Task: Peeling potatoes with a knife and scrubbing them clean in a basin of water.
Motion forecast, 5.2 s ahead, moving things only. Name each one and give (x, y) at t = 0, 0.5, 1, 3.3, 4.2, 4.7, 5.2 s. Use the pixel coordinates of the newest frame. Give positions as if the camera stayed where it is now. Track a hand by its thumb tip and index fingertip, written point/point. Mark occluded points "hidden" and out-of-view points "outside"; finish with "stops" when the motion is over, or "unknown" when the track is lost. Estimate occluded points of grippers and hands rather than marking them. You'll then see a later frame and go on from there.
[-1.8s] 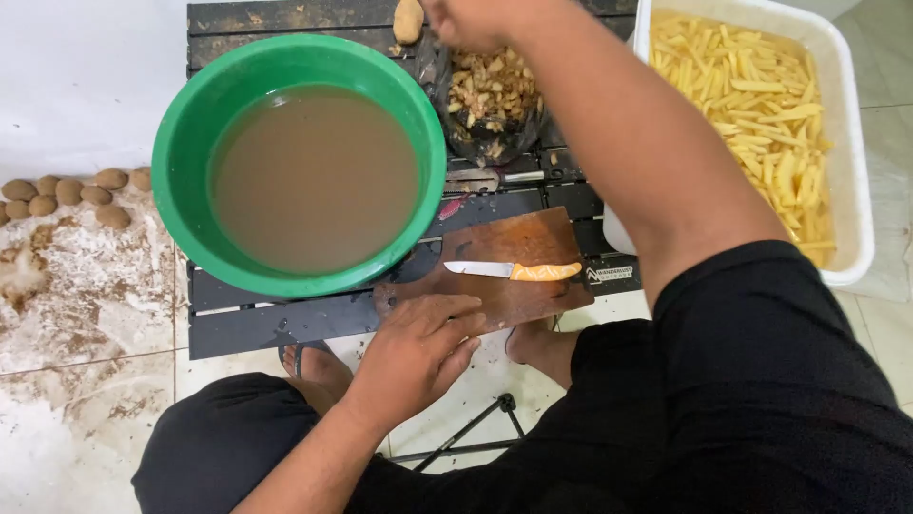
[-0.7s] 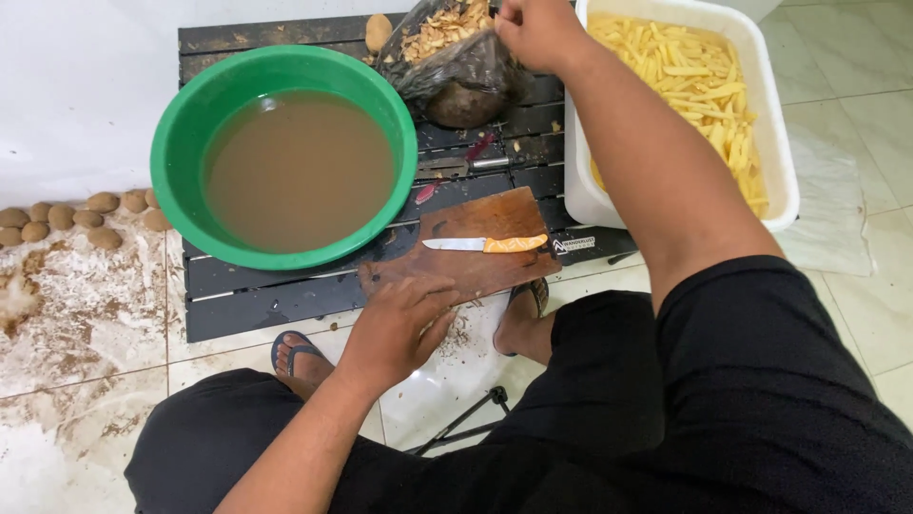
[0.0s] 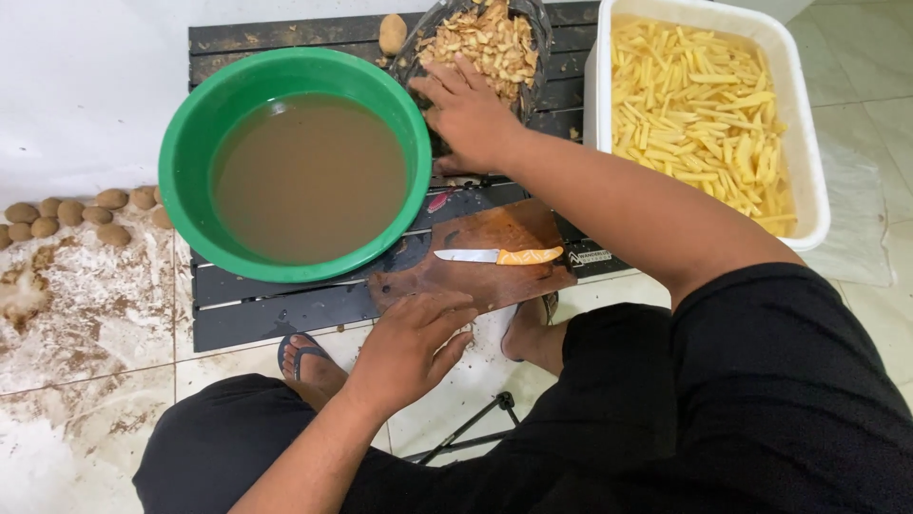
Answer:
black plastic bag of potato peels: (479, 64) (466, 62) (472, 63) (473, 64) (472, 67) (464, 77) (462, 68)
whole potato: (392, 34) (392, 34) (392, 34) (392, 34) (392, 34) (397, 34) (332, 38)
left hand: (468, 337)/(475, 314) (479, 320)/(485, 295) outside/(404, 27) (425, 20)/outside (377, 20)/(371, 3) (395, 53)/(386, 38) (341, 48)/(323, 37)
right hand: (439, 170)/(430, 119) (508, 13)/(526, 29) (497, 10)/(492, 11) (498, 17)/(500, 23) (489, 28)/(504, 41) (490, 24)/(501, 39) (481, 33)/(490, 43)

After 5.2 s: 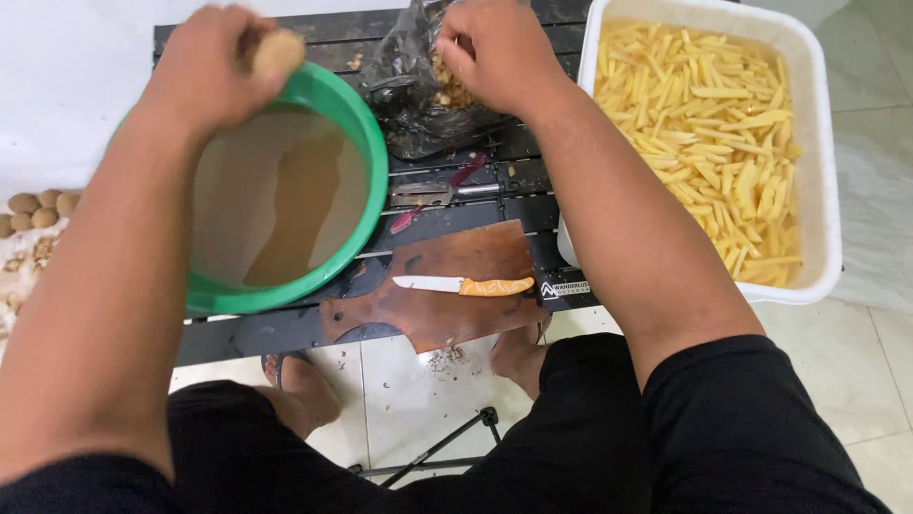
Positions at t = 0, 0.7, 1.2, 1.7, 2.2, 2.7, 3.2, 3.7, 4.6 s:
whole potato: (277, 56) (228, 260) (219, 252) (209, 253) (197, 270) (189, 255) (194, 239) (216, 237) (217, 241)
red toothbrush: (439, 193) (439, 193) (482, 157) (495, 119) (350, 185) (320, 213) (310, 211) (310, 198) (317, 188)
left hand: (289, 66)/(272, 52) (241, 263)/(242, 220) (235, 246)/(238, 242) (232, 246)/(226, 234) (222, 280)/(204, 261) (234, 262)/(196, 254) (245, 246)/(204, 243) (255, 254)/(214, 240) (247, 253)/(232, 223)
right hand: (444, 49)/(454, 61) (458, 167)/(441, 166) (471, 191)/(472, 175) (474, 179)/(468, 154) (297, 233)/(304, 229) (259, 264)/(245, 245) (237, 269)/(221, 249) (268, 264)/(249, 237) (254, 245)/(244, 227)

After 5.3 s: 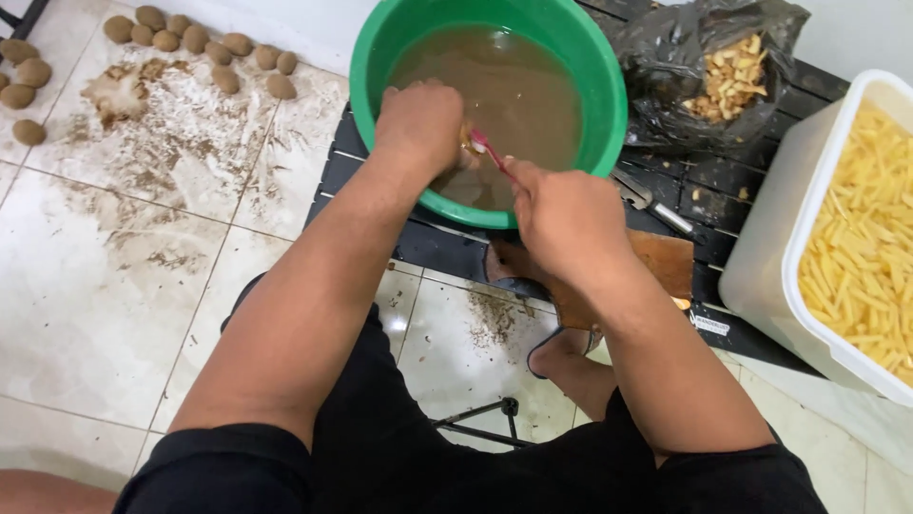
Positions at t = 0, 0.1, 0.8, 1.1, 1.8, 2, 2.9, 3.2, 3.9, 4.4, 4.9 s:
whole potato: (466, 138) (468, 144) (468, 139) (468, 144) (467, 138) (465, 137) (464, 139) (466, 137) (462, 151) (450, 156) (454, 143)
red toothbrush: (494, 156) (487, 150) (481, 135) (490, 152) (489, 149) (486, 138) (480, 141) (487, 137) (481, 162) (469, 159) (472, 141)
left hand: (476, 167)/(445, 124) (468, 158)/(446, 124) (448, 145)/(444, 129) (455, 148)/(444, 132) (445, 149)/(443, 134) (436, 146)/(439, 141) (459, 151)/(444, 124) (453, 147)/(451, 94) (422, 140)/(436, 135) (409, 140)/(422, 139) (420, 138)/(428, 139)
right hand: (520, 184)/(505, 162) (518, 182)/(500, 160) (500, 165)/(491, 159) (516, 183)/(503, 174) (506, 175)/(500, 184) (504, 161)/(501, 176) (504, 173)/(491, 168) (507, 168)/(504, 193) (508, 181)/(500, 196) (488, 177)/(485, 189) (490, 167)/(480, 169)

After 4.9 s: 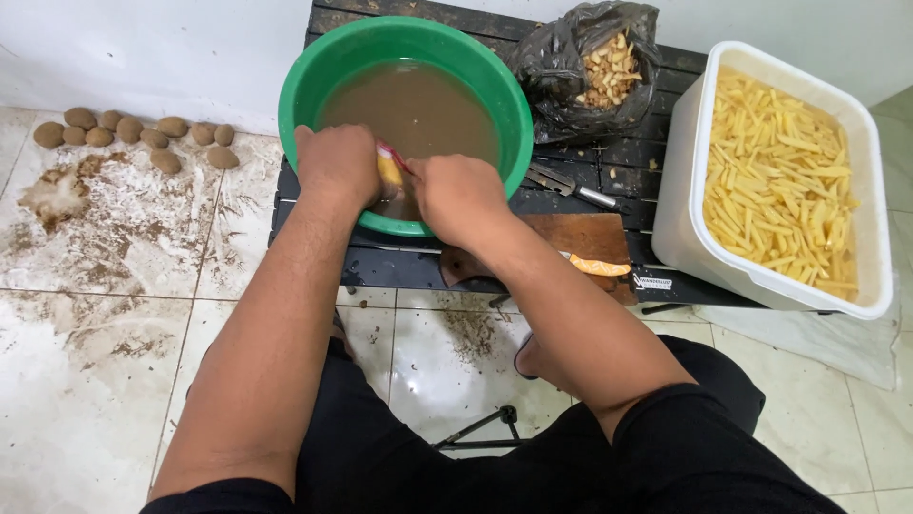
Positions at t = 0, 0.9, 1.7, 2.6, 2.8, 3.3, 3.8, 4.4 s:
red toothbrush: (399, 161) (410, 169) (395, 157) (411, 165) (402, 158) (417, 171) (427, 160) (415, 168)
left hand: (356, 170)/(364, 169) (355, 168)/(373, 170) (373, 163)/(368, 160) (397, 188)/(369, 153) (391, 184)/(367, 155) (404, 194)/(370, 152) (401, 188)/(382, 150) (391, 185)/(388, 143)
right hand: (420, 180)/(414, 185) (432, 190)/(429, 196) (410, 179)/(414, 196) (432, 194)/(435, 211) (420, 179)/(427, 202) (440, 199)/(451, 223) (451, 178)/(440, 178) (445, 196)/(440, 190)

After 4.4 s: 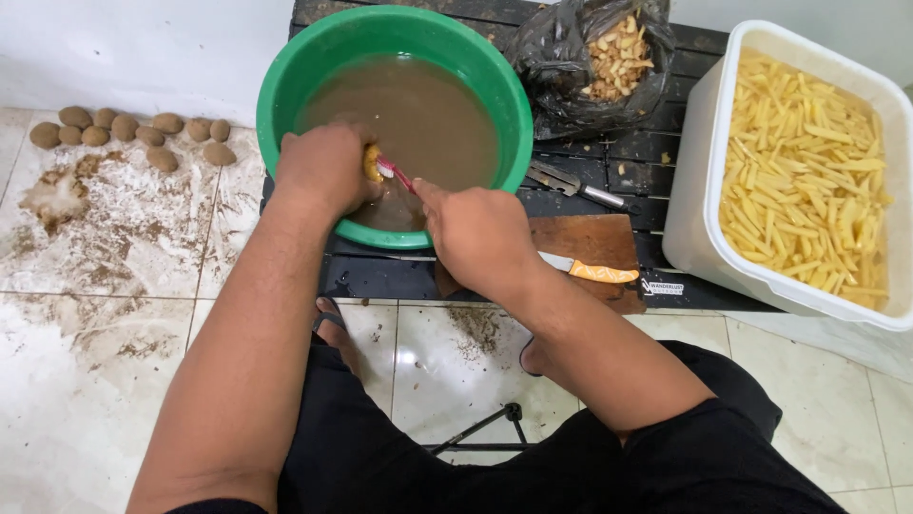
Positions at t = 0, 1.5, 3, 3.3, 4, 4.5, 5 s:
whole potato: (372, 163) (384, 160) (376, 136) (374, 136) (367, 136) (363, 140) (357, 142)
red toothbrush: (399, 177) (412, 168) (398, 142) (391, 157) (396, 156) (373, 135) (382, 153)
left hand: (379, 190)/(375, 144) (398, 193)/(360, 156) (357, 151)/(346, 155) (356, 150)/(352, 163) (372, 156)/(346, 138) (369, 158)/(340, 131) (368, 160)/(335, 142)
right hand: (432, 207)/(428, 199) (440, 189)/(429, 179) (420, 153)/(413, 172) (424, 188)/(422, 192) (418, 183)/(415, 189) (393, 162)/(391, 167) (402, 175)/(405, 192)

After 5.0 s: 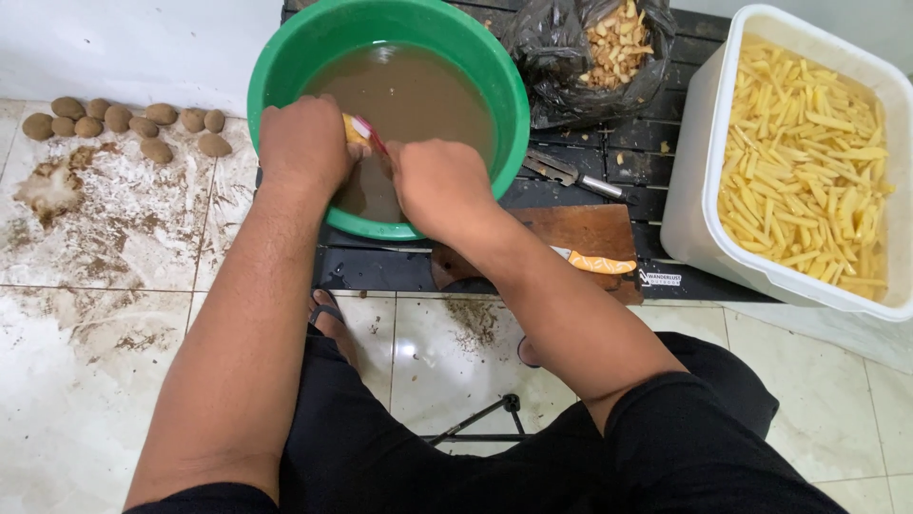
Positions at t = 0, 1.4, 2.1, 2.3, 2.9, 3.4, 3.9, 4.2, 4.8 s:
whole potato: (351, 131) (357, 149) (358, 146) (363, 149) (357, 157) (357, 158) stops
red toothbrush: (375, 141) (372, 145) (401, 162) (402, 153) (389, 156) (368, 157) (379, 177) (361, 156) (369, 162)
left hand: (363, 149)/(329, 131) (350, 172)/(335, 136) (337, 158)/(334, 124) (361, 175)/(345, 138) (360, 183)/(345, 145) (358, 180)/(331, 157) (362, 182)/(334, 161) (343, 173)/(333, 165) (349, 178)/(336, 164)
right hand: (396, 165)/(399, 182) (400, 167)/(390, 169) (431, 182)/(421, 173) (429, 177)/(417, 163) (419, 181)/(411, 173) (389, 183)/(398, 196) (406, 203)/(421, 222) (387, 182)/(400, 205) (399, 186)/(411, 212)

